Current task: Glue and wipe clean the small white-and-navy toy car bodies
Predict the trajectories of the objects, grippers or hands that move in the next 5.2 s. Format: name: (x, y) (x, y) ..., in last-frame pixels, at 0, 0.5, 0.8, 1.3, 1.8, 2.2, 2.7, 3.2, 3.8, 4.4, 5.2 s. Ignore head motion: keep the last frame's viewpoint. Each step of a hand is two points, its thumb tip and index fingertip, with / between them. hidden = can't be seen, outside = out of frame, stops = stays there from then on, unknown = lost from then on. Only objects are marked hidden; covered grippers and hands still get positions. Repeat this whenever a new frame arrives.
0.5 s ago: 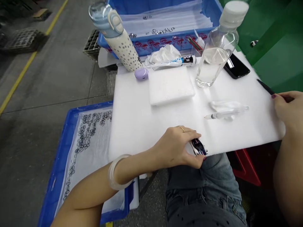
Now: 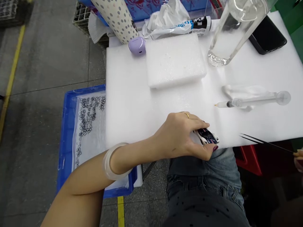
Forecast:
white-and-navy toy car body: (206, 136) (207, 138) (208, 139) (208, 139) (208, 139) (209, 140) (209, 139) (209, 139) (210, 139) (210, 139) (200, 142)
black tweezers with yellow band: (292, 92) (256, 141) (252, 139) (253, 138) (253, 131) (249, 130) (248, 130) (251, 128) (250, 133) (251, 132) (279, 91)
left hand: (209, 145)/(212, 130) (208, 148)/(210, 132) (210, 147)/(210, 134) (209, 147)/(210, 134) (210, 148)/(210, 135) (213, 150)/(206, 139) (217, 149)/(207, 136) (216, 149)/(209, 133) (221, 153)/(208, 132) (220, 154)/(207, 131) (195, 149)/(210, 134)

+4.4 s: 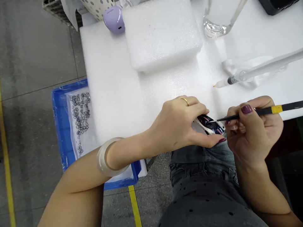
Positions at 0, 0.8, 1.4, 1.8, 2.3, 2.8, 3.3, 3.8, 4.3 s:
white-and-navy toy car body: (211, 125) (200, 130) (203, 124) (209, 120) (208, 116) (207, 117) (208, 117) (208, 117) (207, 122)
clear glue syringe: (258, 71) (258, 71) (258, 71) (268, 77) hidden hidden hidden hidden hidden
black tweezers with yellow band: (261, 112) (302, 56) stops
left hand: (223, 141)/(207, 117) (194, 137)/(211, 121) (199, 132)/(208, 114) (212, 130)/(207, 111) (214, 124)/(206, 114) (214, 124)/(205, 116) (215, 125)/(207, 113) (214, 125)/(207, 113) (210, 132)/(207, 114)
right hand: (250, 106)/(252, 115) outside (287, 70)/(291, 45) (253, 73)/(233, 80) unknown

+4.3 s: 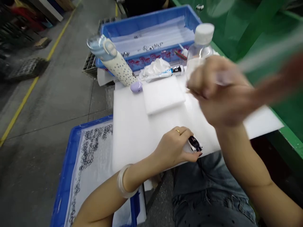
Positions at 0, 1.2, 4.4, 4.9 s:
white-and-navy toy car body: (194, 144) (188, 136) stops
white wiping cloth: hidden (226, 122) (231, 30) (263, 61)
clear bottle with white cap: (199, 52) (199, 52) (214, 62) (208, 71)
left hand: (197, 151)/(193, 139) (198, 142)/(200, 127) (105, 122)/(102, 121) (144, 144)/(152, 140)

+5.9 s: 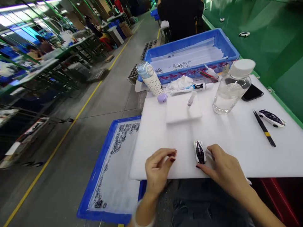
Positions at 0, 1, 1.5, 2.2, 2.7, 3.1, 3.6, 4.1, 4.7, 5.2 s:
white-and-navy toy car body: (200, 153) (197, 150) (198, 148) (198, 149) (198, 151) (199, 154) (199, 154) (200, 152) (216, 146) outside
white wiping cloth: (211, 156) (243, 157) (208, 152) (206, 151) (214, 152) (211, 157) (204, 158) (234, 139) stops
left hand: (173, 154)/(176, 149) (197, 161)/(195, 156) (200, 158)/(200, 152) (197, 155)/(196, 147) (203, 165)/(204, 142) (200, 157)/(199, 146) (197, 155)/(199, 147) (199, 154)/(200, 147) (191, 152)/(193, 141) (194, 153)/(197, 147)
right hand: (199, 161)/(207, 155) (239, 156)/(239, 150) (206, 153)/(205, 153) (205, 153)/(205, 153) (212, 155)/(210, 152) (213, 162)/(207, 157) (206, 165)/(202, 160) (206, 158)/(207, 152) (225, 149)/(225, 132) (284, 125)/(292, 108)

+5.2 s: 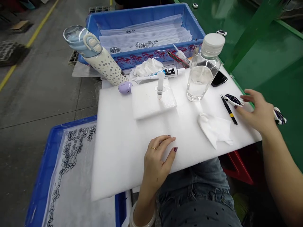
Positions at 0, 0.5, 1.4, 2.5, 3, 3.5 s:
white-and-navy toy car body: (234, 100) (171, 143) (178, 143) (178, 143) (178, 143) (176, 149)
clear glue syringe: (160, 84) (160, 84) (196, 132) (202, 132) (208, 131) (203, 117)
left hand: (173, 147)/(175, 140) (173, 154)/(168, 136) (177, 149)/(176, 137) (178, 148)/(176, 137) (178, 148)/(176, 137) (180, 150)/(178, 139)
right hand: (244, 105)/(249, 90) (174, 126)/(168, 125) (181, 133)/(197, 140) (181, 143)/(203, 145) (185, 139)/(203, 146) (168, 89)/(183, 121)

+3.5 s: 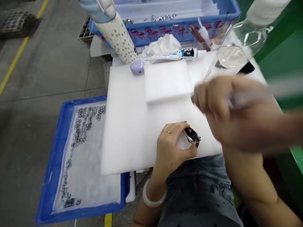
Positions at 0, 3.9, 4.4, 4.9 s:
clear glue syringe: (241, 98) (187, 64) stops
clear bottle with white cap: (239, 45) (243, 47) (271, 8) (247, 33)
left hand: (197, 137)/(195, 125) (117, 142)/(124, 137) (140, 134)/(146, 135) (147, 138)/(147, 135)
right hand: (206, 51)/(216, 100) outside outside unknown

